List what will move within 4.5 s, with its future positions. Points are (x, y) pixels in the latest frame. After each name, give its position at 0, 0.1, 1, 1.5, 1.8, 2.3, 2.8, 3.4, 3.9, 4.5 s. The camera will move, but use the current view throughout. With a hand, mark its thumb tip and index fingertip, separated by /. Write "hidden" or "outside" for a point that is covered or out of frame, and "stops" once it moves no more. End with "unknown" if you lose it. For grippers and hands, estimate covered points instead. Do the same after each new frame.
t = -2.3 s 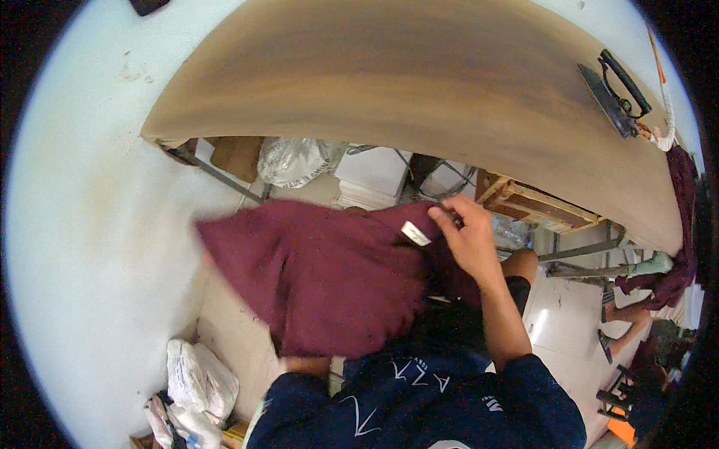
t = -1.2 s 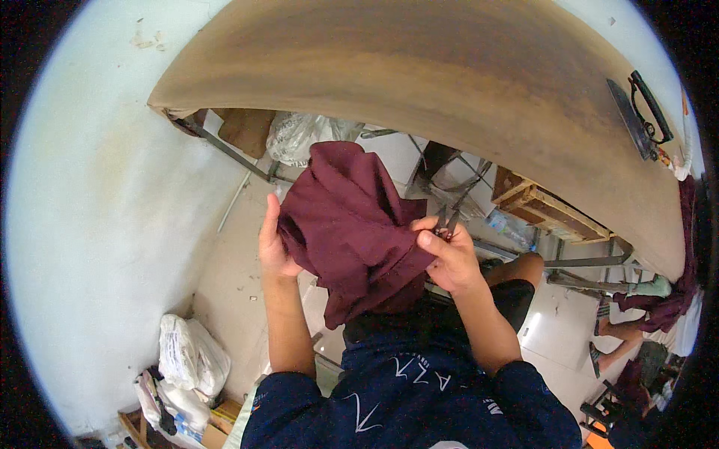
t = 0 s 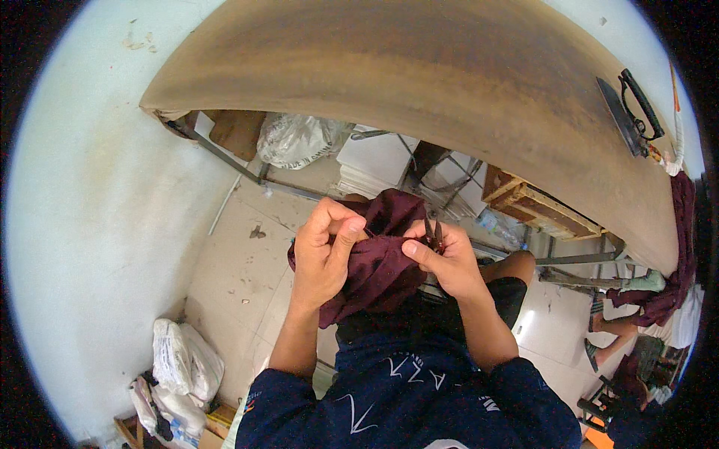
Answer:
maroon garment: (373, 264) (372, 264) (370, 274) (367, 245) (366, 249) (379, 256) (383, 262) (392, 257) (386, 258) (373, 267)
thread snips: (434, 236) (434, 234) (409, 250) (380, 307) (392, 303) (439, 236) (431, 224) (428, 214) (433, 212) (386, 239)
left hand: (357, 218)/(353, 223) (354, 216)/(352, 223) (376, 228)/(368, 221) (233, 219)/(235, 225) (318, 252)/(297, 220) (348, 244)/(343, 239) (353, 242)/(351, 235) (390, 257)/(392, 230) (366, 221)/(366, 218) (368, 219)/(366, 217)
right hand: (404, 247)/(403, 243) (407, 241)/(411, 224) (397, 259)/(402, 236) (390, 297)/(379, 290) (398, 297)/(387, 286) (419, 255)/(421, 243) (410, 242)/(406, 239) (419, 220)/(410, 229) (419, 221)/(415, 223) (391, 251)/(392, 231)

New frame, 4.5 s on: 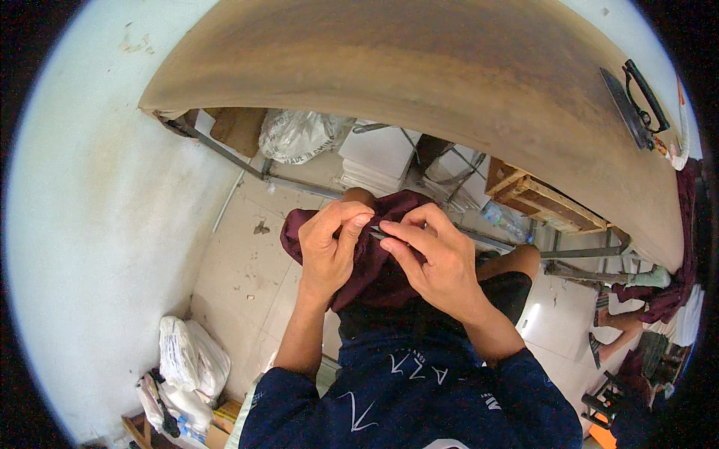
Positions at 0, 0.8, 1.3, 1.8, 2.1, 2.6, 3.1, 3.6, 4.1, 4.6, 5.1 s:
maroon garment: (371, 264) (371, 261) (365, 244) (379, 254) (390, 260) (379, 237) (359, 214) (347, 215) (347, 224) (367, 238) (416, 224)
thread snips: (384, 235) (389, 228) (406, 277) (400, 300) (456, 249) (444, 248) (422, 278) (429, 260) (416, 230) (436, 233) (450, 225)
left hand: (365, 214)/(363, 213) (353, 211)/(355, 212) (242, 207)/(224, 200) (389, 243)/(384, 228) (386, 240)/(390, 231) (396, 249)/(394, 238) (288, 217)/(312, 183) (259, 227)/(291, 182) (249, 195)/(278, 175) (334, 221)/(331, 224) (420, 226)/(407, 189)
right hand: (389, 247)/(389, 226) (388, 240)/(393, 218) (404, 269)/(400, 264) (406, 296)/(395, 287) (417, 277)/(426, 247) (430, 247)/(424, 231) (419, 273)/(418, 263) (400, 289)/(407, 242) (401, 242)/(407, 223) (408, 226)/(411, 230) (458, 229)/(459, 212)

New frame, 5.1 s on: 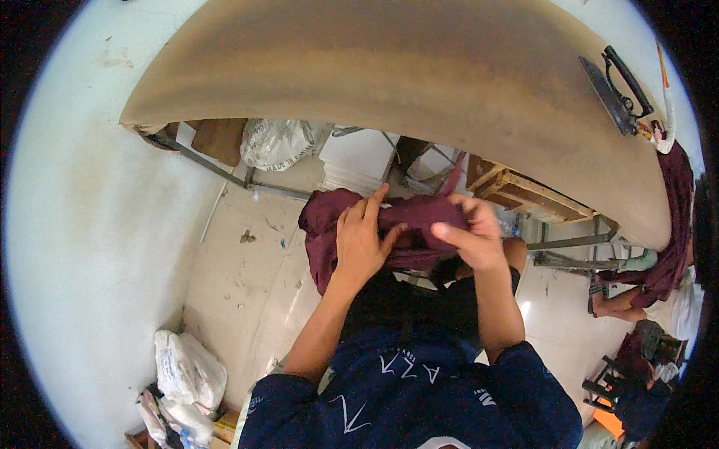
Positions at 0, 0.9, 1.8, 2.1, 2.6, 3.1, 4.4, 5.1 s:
maroon garment: (393, 224) (355, 241) (366, 257) (329, 239) (337, 234) (377, 213) (377, 266) (373, 261)
thread snips: (431, 223) (479, 191) (473, 198) (487, 189) hidden hidden (393, 247) (395, 239)
left hand: (399, 226)/(384, 190) (260, 218)/(302, 191) (327, 263)/(325, 204) (257, 224)/(258, 180) (256, 199)/(261, 178) (379, 277)/(354, 249) (368, 234)/(366, 230) (328, 225)/(333, 225)
right hand: (434, 227)/(434, 210) (439, 192)/(457, 182) (433, 212)/(431, 212) (462, 194)/(481, 170) (389, 200)/(377, 197) (428, 160)/(408, 157) (401, 255)/(405, 237) (380, 261)/(375, 229)

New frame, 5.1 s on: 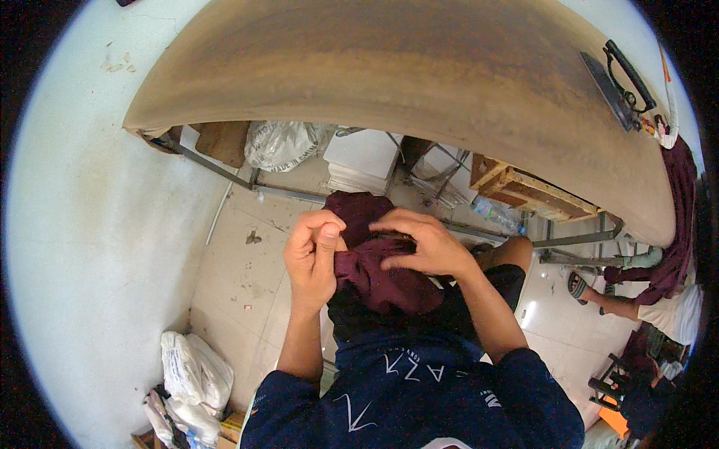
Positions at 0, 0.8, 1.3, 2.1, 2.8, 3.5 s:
maroon garment: (376, 260) (384, 246) (364, 240) (391, 237) (360, 240) (388, 232)
thread snips: (399, 238) (443, 214) (445, 217) (467, 189) (472, 167) (471, 179)
left hand: (331, 225)/(335, 225) (309, 226)/(262, 198) (321, 235)/(308, 257) (326, 259)/(323, 263) (319, 200)/(334, 177) (336, 205)/(285, 165)
right hand: (384, 261)/(378, 228) (418, 229)/(427, 234) (406, 255)/(418, 207) (437, 182)/(432, 173) (435, 168)/(433, 154) (429, 172)/(435, 166)

